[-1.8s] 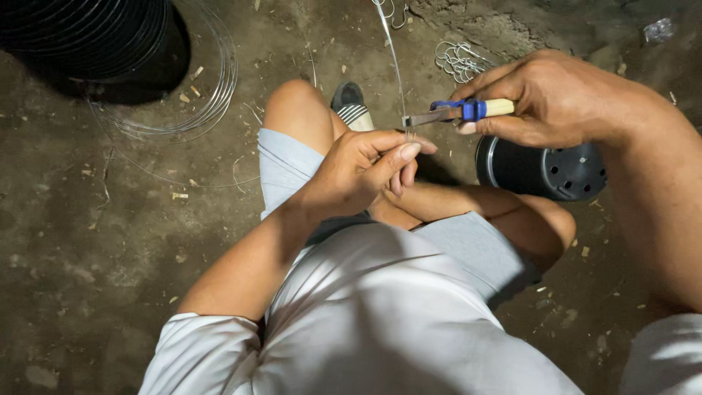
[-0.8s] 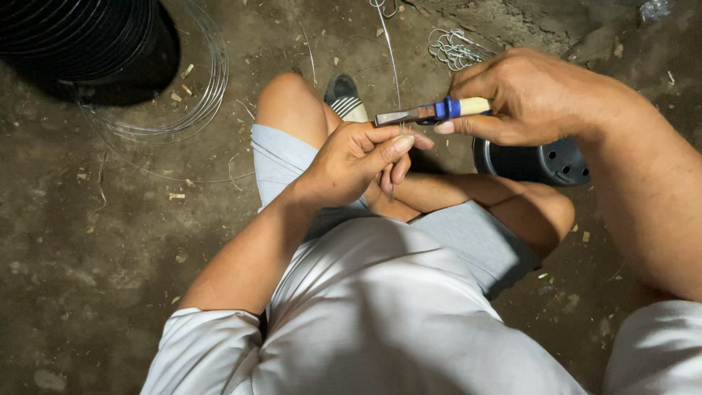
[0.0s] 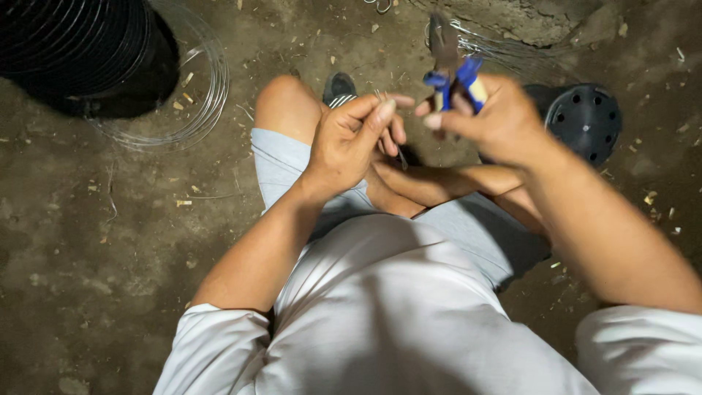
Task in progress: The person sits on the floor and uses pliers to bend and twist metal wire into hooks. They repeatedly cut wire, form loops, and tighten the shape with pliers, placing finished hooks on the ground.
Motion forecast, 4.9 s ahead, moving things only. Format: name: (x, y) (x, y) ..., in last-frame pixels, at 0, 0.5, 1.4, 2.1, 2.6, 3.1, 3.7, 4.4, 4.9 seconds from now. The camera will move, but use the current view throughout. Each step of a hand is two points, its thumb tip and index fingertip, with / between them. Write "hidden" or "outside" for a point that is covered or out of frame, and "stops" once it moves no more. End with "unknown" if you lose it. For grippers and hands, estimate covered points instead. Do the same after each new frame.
pliers with blue and cream handles: (451, 71) (593, 59) hidden (612, 109) (452, 205) (412, 179) (386, 158) (401, 160) (440, 168)
multi-strand wire hanger with hook: hidden hidden (535, 115) (474, 111) (423, 110) (373, 76) (346, 45) (346, 53) (391, 79)
left hand: (388, 106)/(412, 106) (413, 82)/(417, 41) (454, 198)/(484, 166) (430, 175)/(449, 161) (384, 164)/(391, 133) (348, 133)/(344, 92) (328, 97)/(315, 58) (333, 112)/(328, 87) (354, 133)/(369, 150)
right hand: (429, 122)/(440, 116) (551, 86)/(576, 99) outside/(696, 124) (600, 122)/(587, 131) (453, 223)/(457, 221) (415, 199)/(418, 196) (386, 185)/(388, 197) (405, 181)/(421, 186) (449, 184)/(461, 181)

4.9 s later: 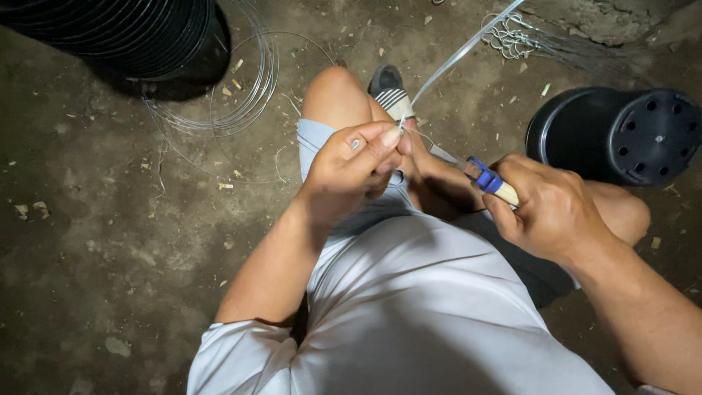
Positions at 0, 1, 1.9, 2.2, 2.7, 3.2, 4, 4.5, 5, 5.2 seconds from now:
pliers with blue and cream handles: (480, 176) (483, 190) (504, 190) (495, 183) (503, 189) (503, 193) (505, 189) stops
multi-strand wire hanger with hook: (434, 79) (466, 105) (477, 108) (456, 95) (460, 109) (473, 114) (488, 117) (490, 114) (480, 110) (480, 113)
left hand: (389, 135)/(404, 154) (413, 143)/(409, 143) (434, 152)/(449, 159) (443, 157)/(432, 116) (431, 158)/(434, 164) (452, 172)/(456, 177) (452, 154)/(455, 172) (459, 150)/(462, 152) (451, 153)/(447, 142) (456, 163)/(450, 176)
right hand: (488, 193)/(503, 192) (495, 208)/(512, 202) (515, 208)/(533, 206) (510, 199)/(525, 195) (517, 205)/(528, 195) (511, 203)/(525, 204) (515, 206)/(530, 203) (520, 204)/(535, 199) (518, 202)/(538, 201) (521, 208)/(540, 202)

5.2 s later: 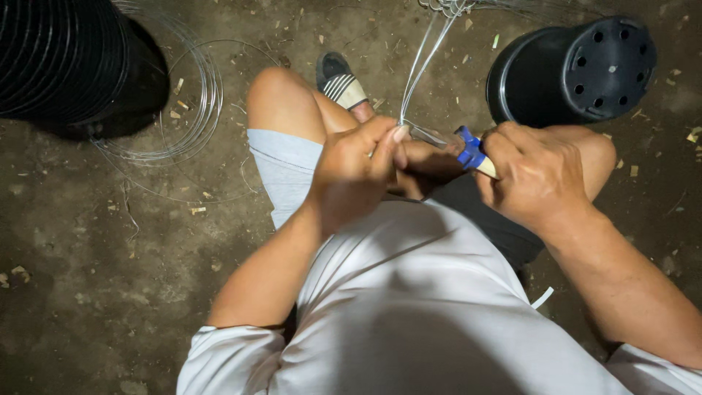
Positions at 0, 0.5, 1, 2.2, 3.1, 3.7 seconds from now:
pliers with blue and cream handles: (463, 148) (462, 160) (464, 149) (474, 153) (469, 163) (459, 163)
multi-strand wire hanger with hook: (414, 79) (438, 90) (427, 82) (453, 95) (465, 97) (449, 87)
left hand: (401, 136)/(400, 150) (401, 138)/(414, 161) (406, 136)/(393, 142) (402, 134)/(409, 169) (407, 132)/(414, 171) (399, 126)/(414, 158)
right hand: (480, 166)/(496, 157) (474, 168)/(485, 169) (482, 167)/(497, 159) (488, 166)/(502, 156) (477, 167)/(486, 167) (449, 179)/(450, 168)

